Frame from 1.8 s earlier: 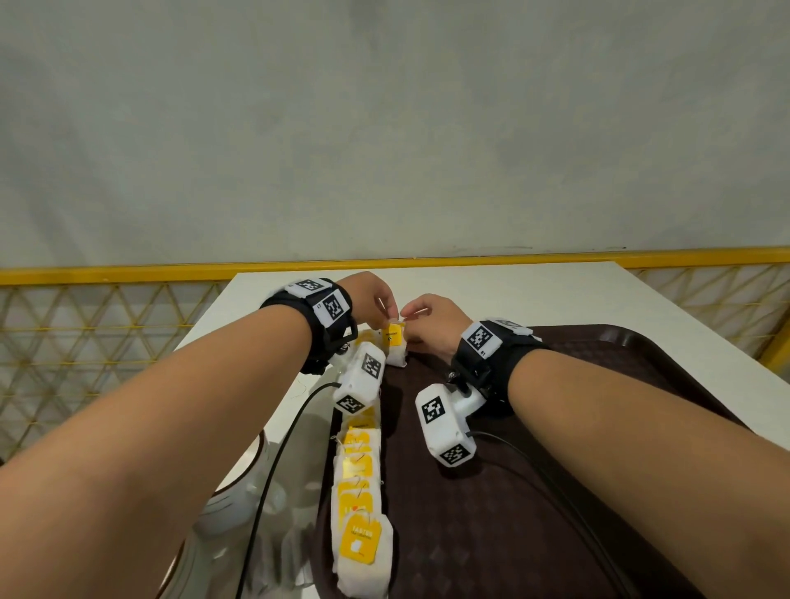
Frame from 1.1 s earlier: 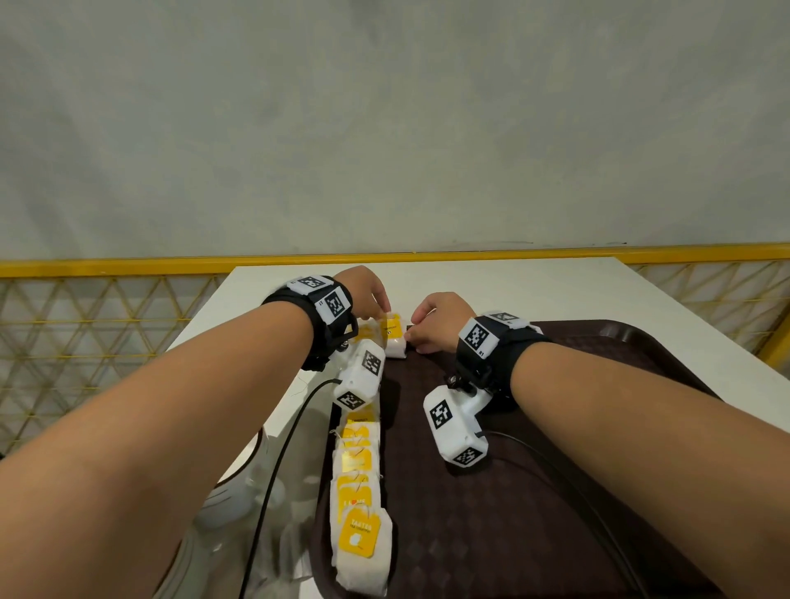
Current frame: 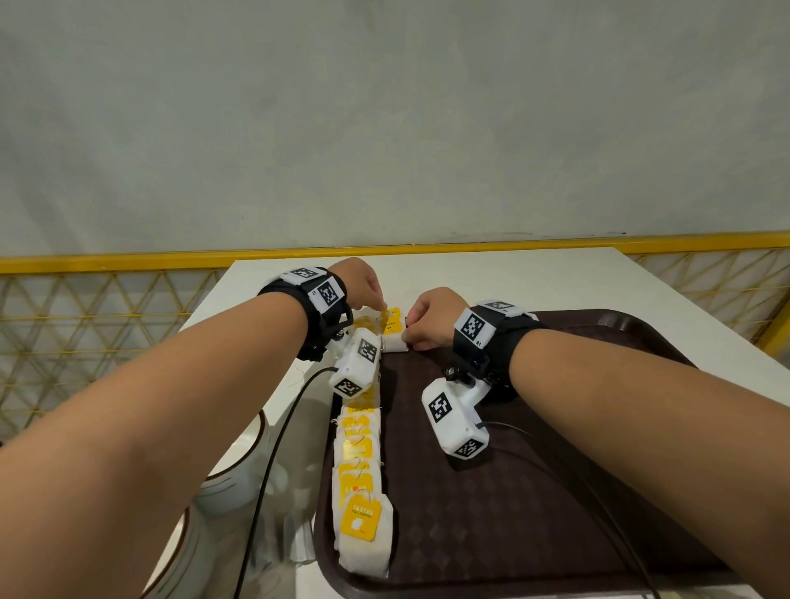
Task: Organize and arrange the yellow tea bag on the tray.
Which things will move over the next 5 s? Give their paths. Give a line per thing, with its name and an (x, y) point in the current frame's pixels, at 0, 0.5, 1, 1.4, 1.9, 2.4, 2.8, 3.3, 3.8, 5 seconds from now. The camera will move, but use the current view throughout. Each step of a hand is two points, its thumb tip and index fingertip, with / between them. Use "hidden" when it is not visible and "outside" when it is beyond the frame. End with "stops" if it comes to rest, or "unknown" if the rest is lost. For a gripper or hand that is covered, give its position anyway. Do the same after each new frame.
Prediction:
tea bag with yellow tag: hidden hidden hidden outside outside (367, 569) (443, 494) (448, 563) (431, 556) outside
tea bag with yellow tag: hidden hidden hidden outside outside (442, 580) (534, 597) (547, 551) (606, 592) outside
left hand: (385, 306)/(377, 305) (387, 202)/(394, 207) outside outside outside (349, 529)/(340, 564) (435, 505)/(441, 487) (437, 541)/(412, 497) (415, 520)/(403, 520) (460, 555)/(460, 540)
right hand: (404, 342)/(406, 334) (396, 327)/(399, 313) outside outside outside (404, 536)/(380, 515) (491, 490)/(474, 506) (545, 469)/(506, 495) (572, 519)/(536, 545) outside/(504, 585)

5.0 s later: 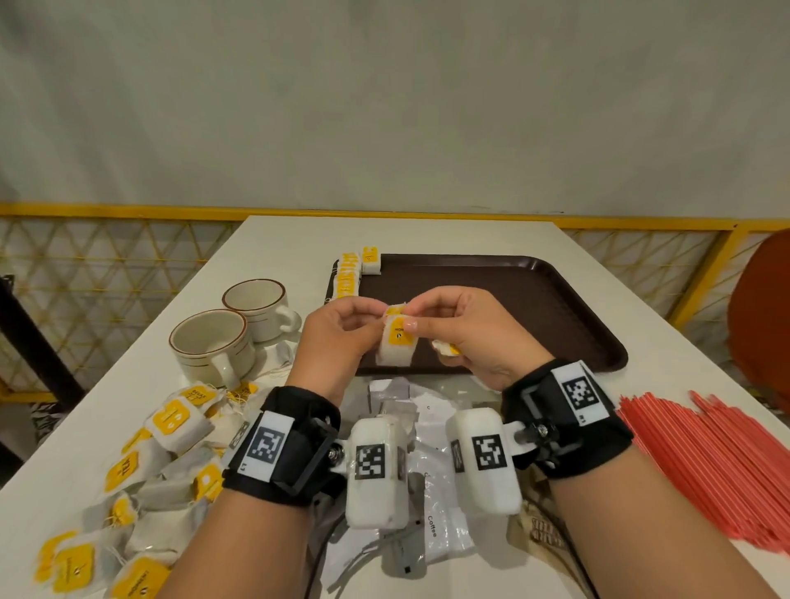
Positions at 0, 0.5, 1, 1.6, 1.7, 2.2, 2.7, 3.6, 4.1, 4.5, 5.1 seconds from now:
tea bag with yellow tag: (396, 337) (407, 338) (398, 349) (386, 335) (382, 328) (388, 343) (357, 340) (382, 262) (374, 262) stops
tea bag with yellow tag: (446, 348) (447, 344) (431, 333) (409, 311) (408, 317) (394, 321) (363, 324) (384, 277) (374, 281) stops
left hand: (390, 321)/(390, 310) (399, 318)/(400, 309) (400, 324)/(414, 325) (375, 321)/(390, 306) (375, 317)/(377, 292) (386, 313)/(384, 299) (356, 315)/(350, 303) (376, 256)/(378, 252) (361, 253)/(369, 252) stops
right hand: (403, 324)/(405, 314) (411, 316)/(410, 312) (439, 314)/(416, 304) (403, 306)/(406, 305) (407, 308)/(411, 307) (396, 330)/(400, 316) (395, 415)/(397, 408) (393, 275)/(389, 267) (387, 267)/(389, 262) (379, 266)/(380, 258) (381, 269)/(383, 260)

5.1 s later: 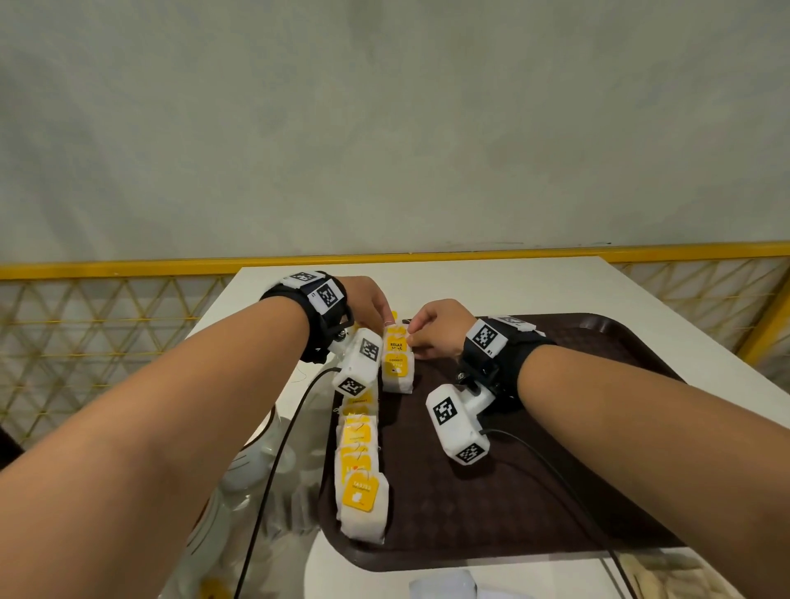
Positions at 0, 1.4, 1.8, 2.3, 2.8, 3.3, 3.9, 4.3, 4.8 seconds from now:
left hand: (384, 329)/(390, 328) (381, 325)/(375, 322) (378, 324)/(370, 323) unknown
right hand: (405, 347)/(407, 337) (407, 353)/(400, 349) (410, 353)/(401, 346) (406, 350)/(400, 341) (414, 351)/(399, 340) (412, 335)/(398, 328) (411, 340)/(413, 341) (405, 361)/(409, 349) (422, 361)/(410, 354)

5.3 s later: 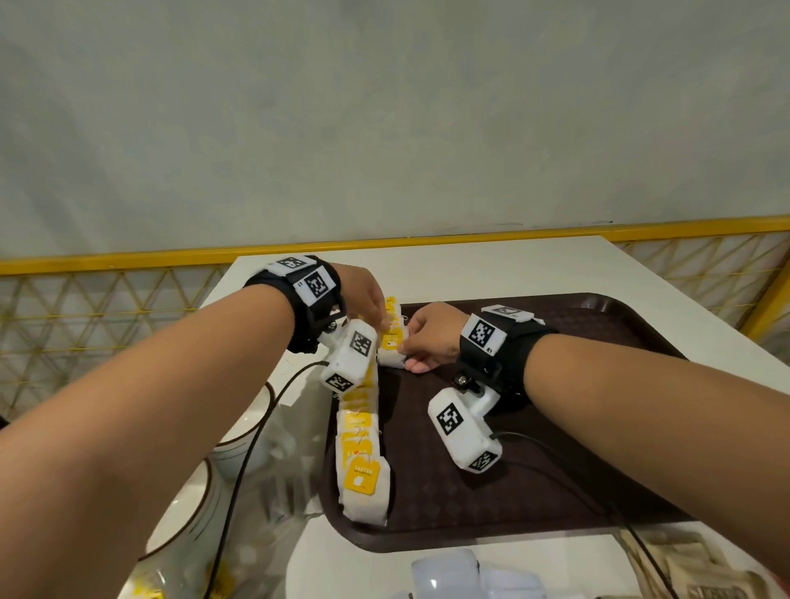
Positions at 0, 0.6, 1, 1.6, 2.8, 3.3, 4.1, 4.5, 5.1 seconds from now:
left hand: (388, 327)/(378, 326) (382, 325)/(369, 314) (368, 314)/(362, 309) (380, 312)/(368, 313) (383, 304)/(373, 302) (368, 281)/(380, 279) outside outside outside
right hand: (399, 352)/(407, 348) (396, 363)/(399, 356) (405, 331)/(401, 324) (406, 334)/(398, 325) (400, 333)/(401, 325) (396, 343)/(400, 338) outside outside outside

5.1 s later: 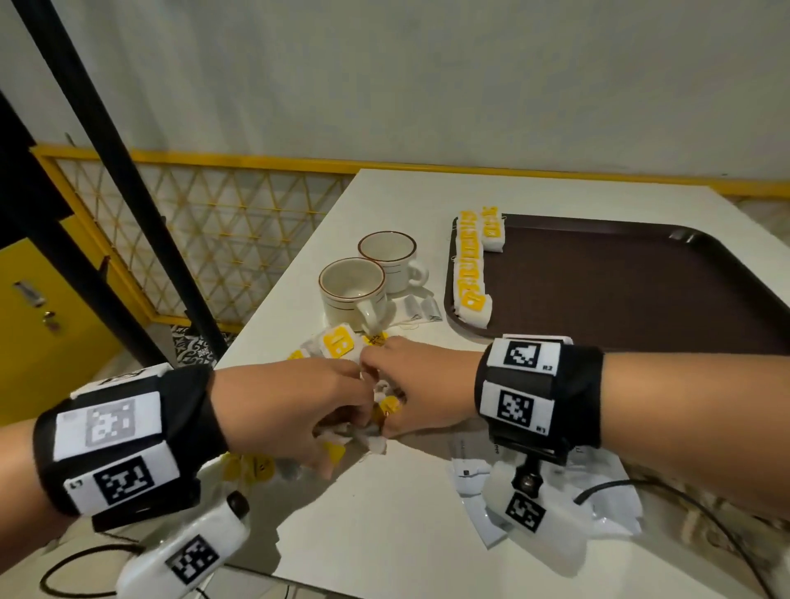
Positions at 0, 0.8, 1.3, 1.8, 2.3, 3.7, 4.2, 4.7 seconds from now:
tea bag with yellow tag: (346, 441) (477, 302) (524, 298) (531, 297) (531, 297) (525, 321) (513, 309) (502, 314)
bunch of yellow-tagged tea bags: (386, 408) (539, 309) (569, 322) (590, 320) (587, 329) (585, 322) (604, 307) (600, 316)
left hand: (347, 463)/(367, 424) (471, 290)/(469, 280) (516, 288)/(523, 272) (518, 290)/(534, 267) (518, 289)/(524, 273) (537, 290)/(544, 293) (508, 294)/(533, 282) (525, 290)/(522, 267)
right hand: (377, 435)/(366, 380) (529, 290)/(504, 291) (558, 271)/(531, 286) (587, 280)/(581, 291) (581, 275)/(559, 291) (552, 286)/(550, 287) (560, 286)/(566, 286) (552, 294)/(555, 294)

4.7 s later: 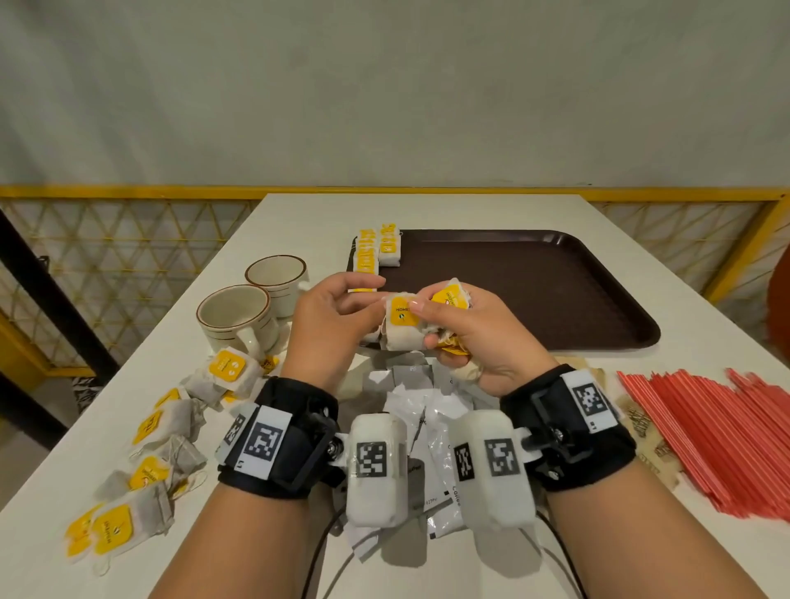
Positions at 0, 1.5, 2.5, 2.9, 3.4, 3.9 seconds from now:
tea bag with yellow tag: (372, 326) (366, 319) (375, 319) (374, 325) (395, 322) (421, 343)
left hand: (390, 301)/(384, 280) (376, 284)/(385, 284) (389, 297)/(376, 281) (386, 285)/(389, 283) (396, 294)/(394, 281) (425, 323)/(441, 333)
right hand: (410, 303)/(413, 303) (436, 267)/(411, 305) (407, 301)/(412, 299) (416, 295)/(424, 293) (408, 299)/(413, 293) (469, 265)/(449, 283)

